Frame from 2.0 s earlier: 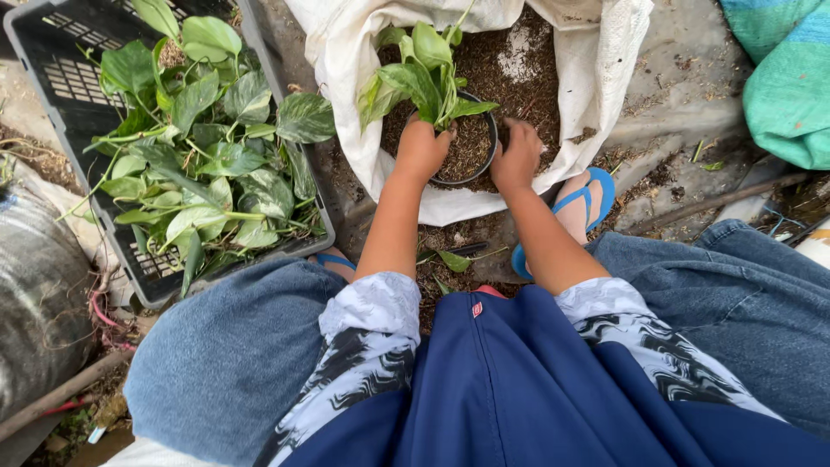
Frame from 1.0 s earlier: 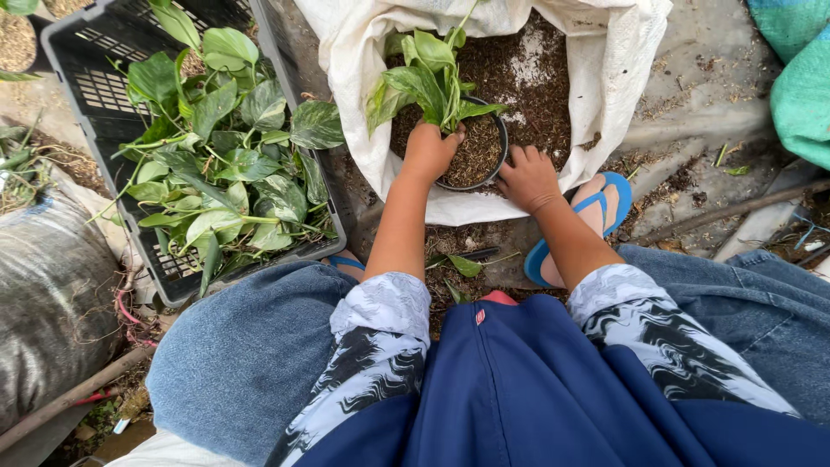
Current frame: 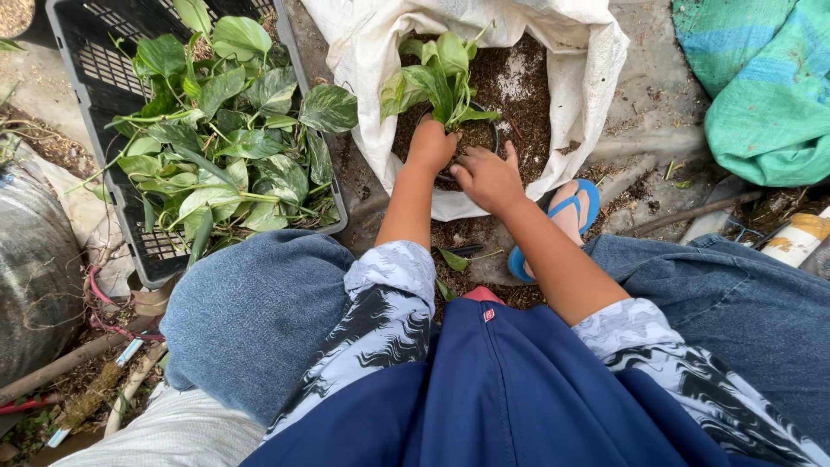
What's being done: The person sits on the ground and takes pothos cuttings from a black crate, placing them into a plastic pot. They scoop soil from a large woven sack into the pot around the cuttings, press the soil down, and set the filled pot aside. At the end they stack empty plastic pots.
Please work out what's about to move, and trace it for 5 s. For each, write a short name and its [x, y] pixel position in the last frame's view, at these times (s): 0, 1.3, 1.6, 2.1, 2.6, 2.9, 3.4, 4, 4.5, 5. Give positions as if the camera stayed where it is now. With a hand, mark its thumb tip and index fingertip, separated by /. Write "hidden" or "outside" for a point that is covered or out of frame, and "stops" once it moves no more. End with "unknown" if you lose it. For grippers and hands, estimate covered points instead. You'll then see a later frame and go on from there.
bunch of pothos cuttings: [438, 80] [462, 68] [467, 77] [457, 104] [459, 139] [470, 146] [493, 137] [475, 124] [446, 119] [426, 96]
left hand: [463, 131]/[451, 119] [484, 106]/[458, 84] [478, 105]/[465, 92] [465, 128]/[454, 115] [466, 158]/[465, 148] [469, 168]/[464, 161] [479, 161]/[473, 141] [471, 149]/[460, 139] [458, 141]/[452, 133] [442, 121]/[433, 106]
right hand: [450, 162]/[457, 152] [463, 131]/[466, 94] [480, 122]/[475, 120] [487, 76]/[478, 70] [411, 135]/[384, 96] [447, 123]/[432, 115] [445, 114]/[433, 117] [476, 61]/[464, 64] [474, 146]/[472, 116] [492, 80]/[491, 75]

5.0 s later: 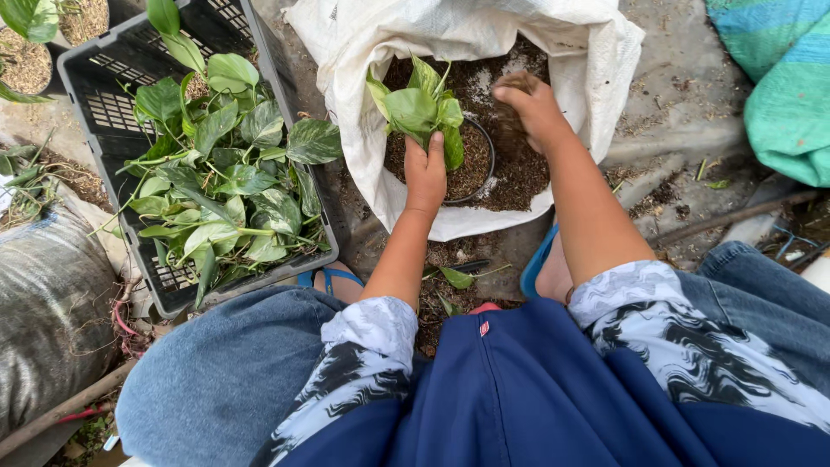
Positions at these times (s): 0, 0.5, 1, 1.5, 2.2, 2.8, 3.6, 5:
bunch of pothos cuttings: [420, 109] [424, 100] [447, 91] [446, 83] [454, 74] [446, 85] [444, 92] [428, 109]
left hand: [438, 134]/[429, 118] [442, 120]/[434, 106] [461, 111]/[446, 94] [458, 108]/[447, 93] [469, 90]/[461, 71] [464, 108]/[453, 91] [456, 131]/[450, 114] [446, 132]/[430, 111]
right hand: [487, 88]/[487, 81] [465, 153]/[460, 124] [505, 144]/[509, 112] [479, 202]/[489, 174] [461, 159]/[466, 147] [456, 187]/[455, 174] [498, 108]/[519, 71] [430, 123]/[425, 109]

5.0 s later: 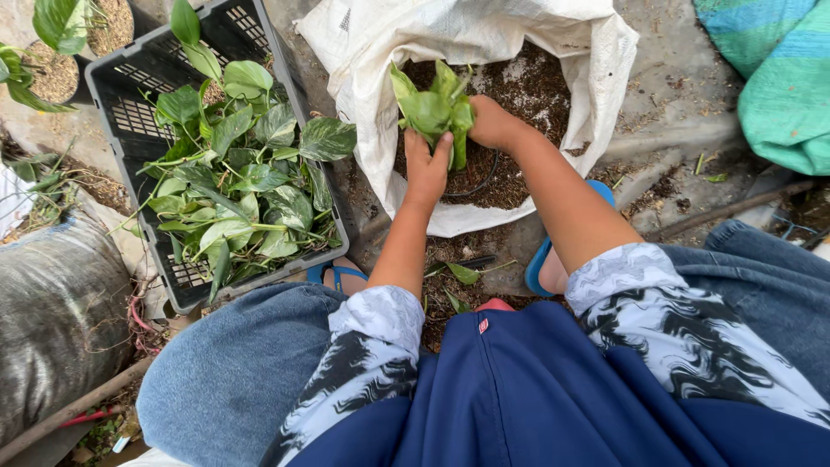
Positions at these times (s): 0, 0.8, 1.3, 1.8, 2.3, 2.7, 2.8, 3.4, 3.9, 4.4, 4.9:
bunch of pothos cuttings: [434, 106] [450, 81] [454, 104] [455, 132] [451, 118] [451, 118] [451, 118] [478, 135] [477, 119] stops
small black plastic pot: [456, 158] [456, 158] [456, 158] [456, 158] [456, 158] [456, 158] [453, 162] [470, 160] [466, 141] stops
left hand: [451, 132]/[435, 113] [466, 99]/[451, 82] [476, 159]/[450, 117] [482, 195]/[445, 151] [459, 208]/[448, 168] [446, 175]/[410, 149] [450, 171]/[410, 154] [425, 136]/[431, 102] [463, 173]/[431, 140] [464, 186]/[446, 147] [467, 189]/[468, 147]
right hand: [436, 122]/[431, 109] [447, 198]/[445, 170] [456, 164]/[456, 128] [455, 176]/[453, 142] [467, 203]/[467, 167] [469, 172]/[477, 138] [465, 174]/[474, 140] [497, 158]/[503, 126] [461, 155]/[470, 121] [469, 183]/[482, 142] [475, 164]/[476, 133]

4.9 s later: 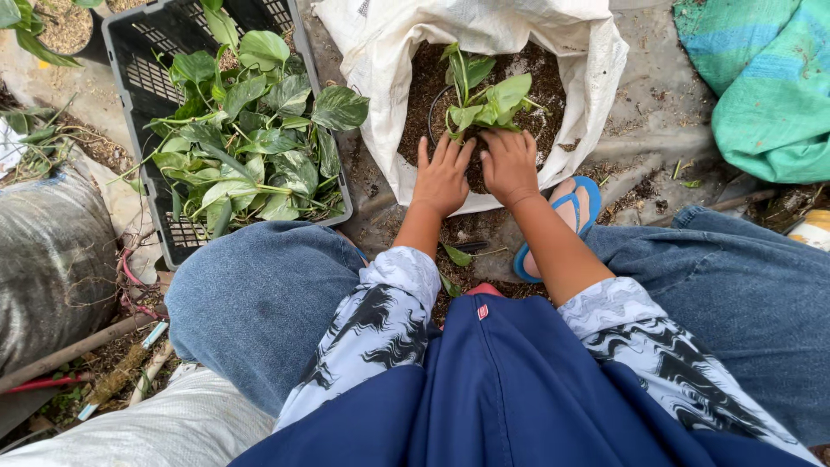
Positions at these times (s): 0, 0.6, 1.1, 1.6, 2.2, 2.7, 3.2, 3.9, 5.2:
bunch of pothos cuttings: [482, 96] [480, 98] [488, 94] outside outside outside stops
small black plastic pot: [469, 126] [471, 127] [470, 125] outside [673, 20] [680, 14] stops
white woven sack of soil: [480, 88] [480, 88] [480, 88] [480, 88] [480, 88] [492, 80] [509, 78] [485, 74] [495, 96]
left hand: [464, 179]/[469, 138] [445, 147]/[426, 121] [438, 128]/[434, 124] [536, 73]/[540, 55] [461, 80]/[453, 38] outside outside [389, 16]/outside outside
right hand: [475, 151]/[479, 123] [494, 137]/[500, 126] [492, 127]/[495, 120] outside [695, 27]/[679, 39] [652, 15]/[621, 28] [528, 89]/[517, 70] [426, 113]/[422, 96] [466, 107]/[477, 87]

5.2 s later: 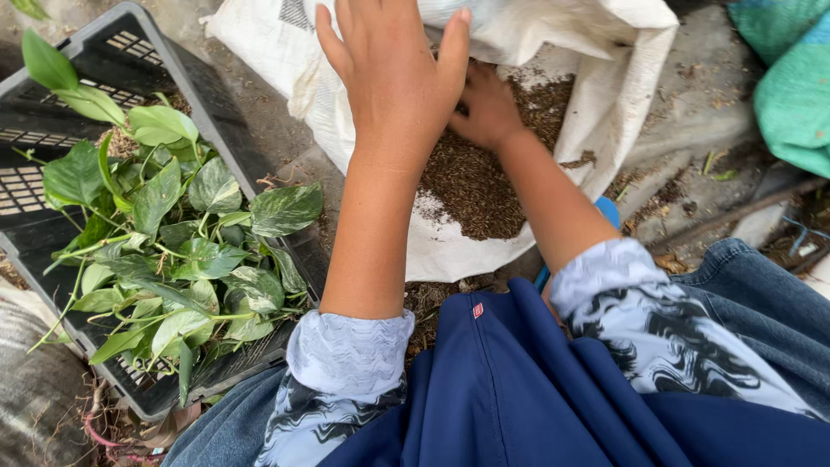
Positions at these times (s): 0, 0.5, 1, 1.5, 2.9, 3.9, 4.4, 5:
white woven sack of soil: [480, 123] [455, 37] stops
left hand: [461, 20]/outside [684, 117]/[751, 34] outside outside outside outside outside outside
right hand: [440, 112]/[449, 79] [491, 139]/[491, 84] outside outside outside [729, 412]/[789, 401] [733, 458]/[788, 428] outside/[788, 433]

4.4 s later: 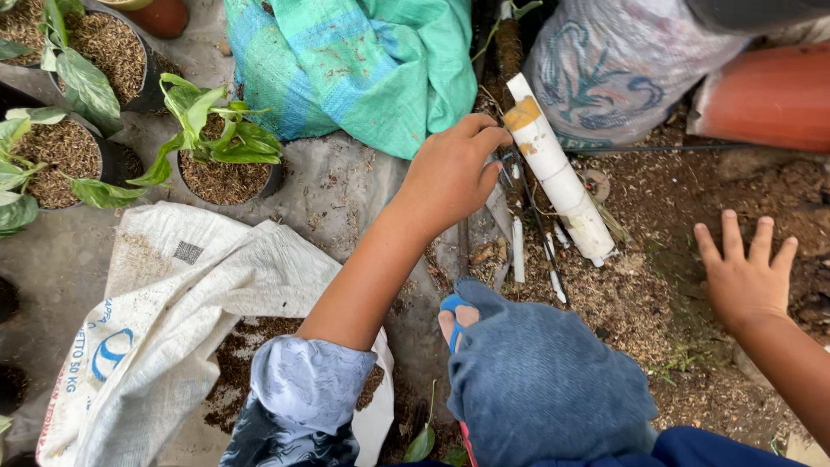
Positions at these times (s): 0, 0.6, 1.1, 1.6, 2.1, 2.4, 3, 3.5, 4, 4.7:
left hand: [494, 169]/[506, 140] [464, 157]/[471, 125] [454, 325]/[451, 255] unknown
right hand: [706, 284]/[700, 226] [722, 281]/[705, 228] [491, 265]/[503, 223] [520, 260]/[546, 154] outside outside outside outside outside outside

